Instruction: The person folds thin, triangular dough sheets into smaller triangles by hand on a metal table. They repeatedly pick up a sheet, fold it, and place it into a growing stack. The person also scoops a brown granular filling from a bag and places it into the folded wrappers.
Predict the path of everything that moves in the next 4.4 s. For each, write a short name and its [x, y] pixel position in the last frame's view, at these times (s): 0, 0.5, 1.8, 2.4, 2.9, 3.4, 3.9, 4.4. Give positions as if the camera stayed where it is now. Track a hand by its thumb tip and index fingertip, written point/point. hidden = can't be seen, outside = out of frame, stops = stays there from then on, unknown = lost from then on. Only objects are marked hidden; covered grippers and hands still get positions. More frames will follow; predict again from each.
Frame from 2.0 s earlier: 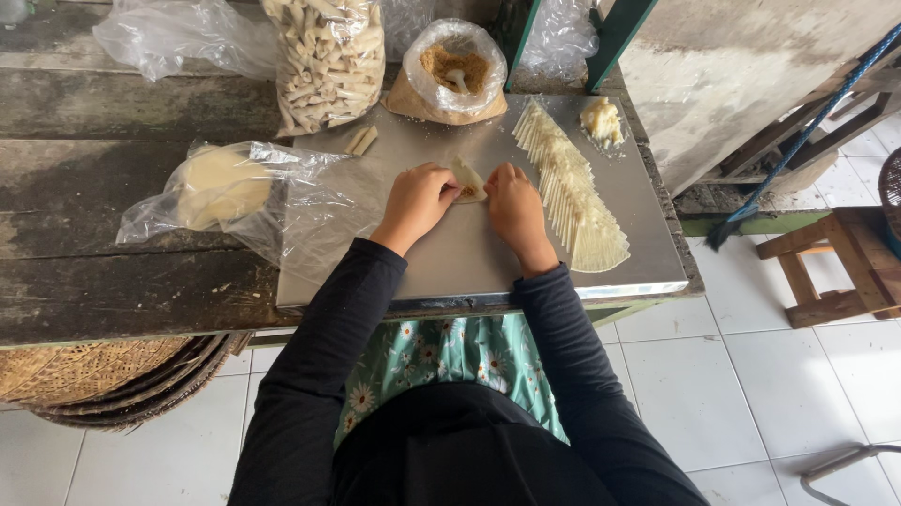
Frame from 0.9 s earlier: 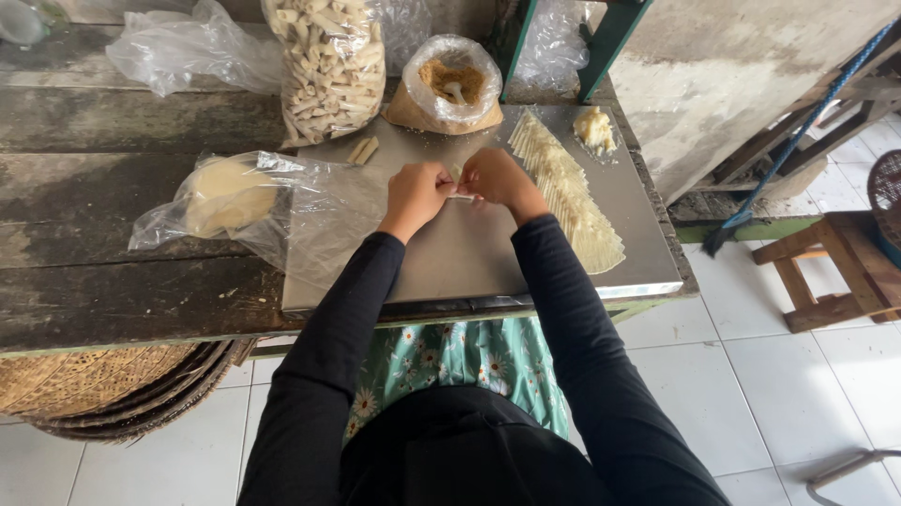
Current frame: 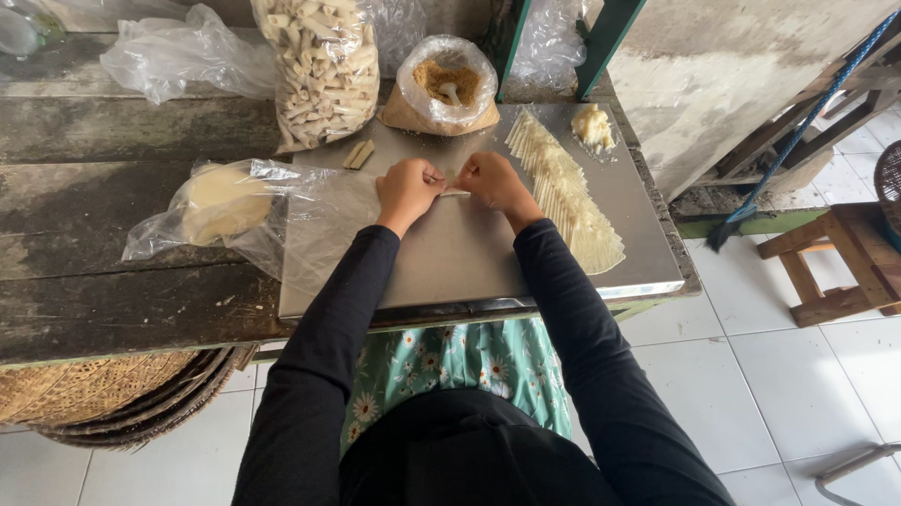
thin triangular dough wrapper: [453, 190] [466, 200] [461, 195] [461, 183] [460, 176] [383, 122] [343, 150] [343, 150]
left hand: [446, 185]/[440, 183] [460, 207]/[453, 201] [454, 197]/[452, 195] [454, 188]/[456, 188] [457, 175]/[454, 171] [379, 126]/[373, 135] [508, 208]/[507, 190] [583, 253]/[577, 243]
right hand: [457, 184]/[467, 180] [466, 197]/[472, 190] [465, 199]/[472, 193] [462, 177]/[466, 171] [464, 165]/[469, 163] [555, 204]/[559, 200] [586, 271]/[586, 266] [598, 241]/[599, 237]

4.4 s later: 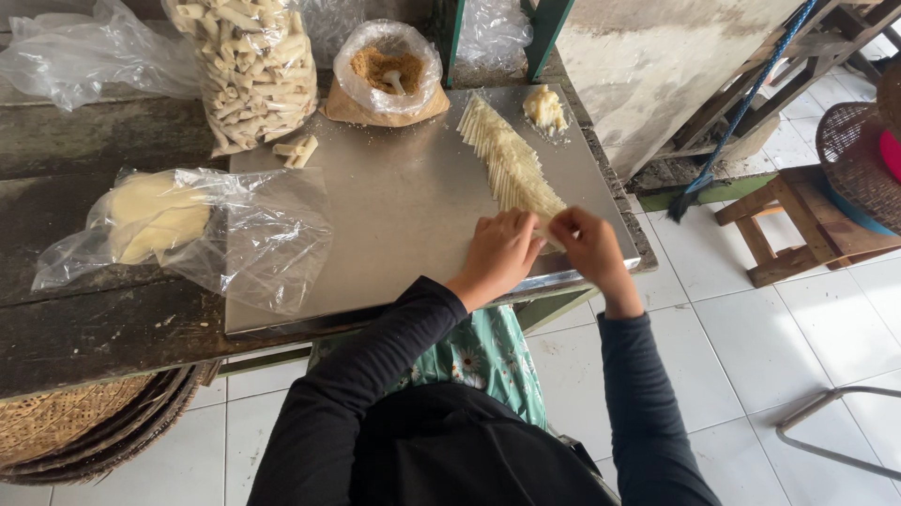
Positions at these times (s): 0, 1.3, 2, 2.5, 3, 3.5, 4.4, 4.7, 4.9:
thin triangular dough wrapper: [550, 229] [420, 182] stops
small plastic spoon: [394, 82] [382, 63] [392, 56] [416, 63] [442, 181] [422, 193] [380, 73] stops
left hand: [539, 240]/[533, 230] [407, 185]/[398, 179] [399, 182]/[395, 176] [394, 187]/[395, 178] [394, 188]/[393, 177] [394, 188]/[393, 177] [406, 187]/[402, 174] stops
right hand: [555, 226]/[555, 223] [391, 66]/[392, 66] [401, 43]/[404, 44] [456, 53]/[447, 56] [474, 166]/[467, 169] [446, 207]/[435, 195] [404, 100]/[409, 73] [440, 175]/[450, 163] [443, 190]/[454, 184]

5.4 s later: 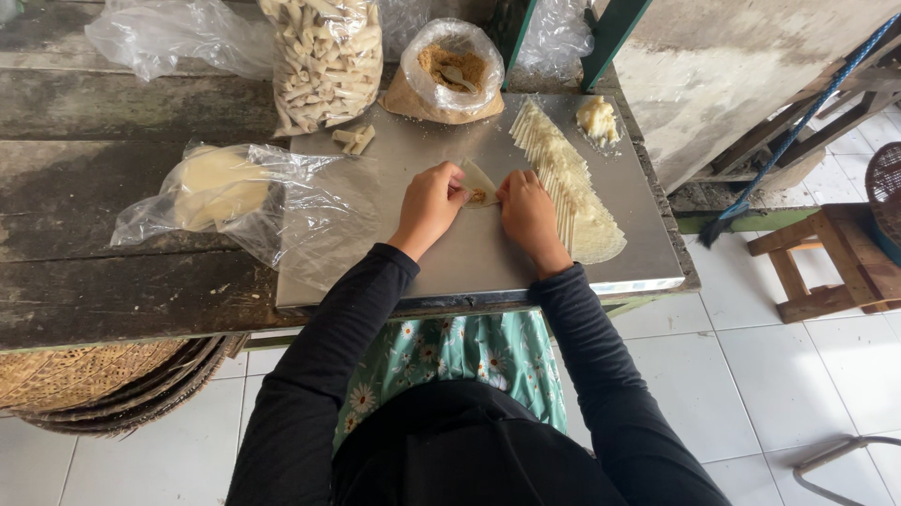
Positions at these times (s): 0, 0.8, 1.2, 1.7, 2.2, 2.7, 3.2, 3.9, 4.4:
left hand: [470, 192]/[460, 176] [466, 190]/[462, 189] [466, 202]/[461, 195] [462, 181]/[460, 179] [458, 188]/[458, 187] [461, 181]/[454, 182] [467, 183]/[458, 184] [464, 176]/[456, 177] [462, 172]/[458, 174]
right hand: [500, 191]/[507, 189] [478, 199]/[472, 188] [475, 204]/[472, 192] [475, 185]/[474, 180] [477, 190]/[478, 186] [472, 184]/[478, 180] [472, 182]/[479, 176] [474, 173]/[479, 168] [476, 175]/[476, 171]

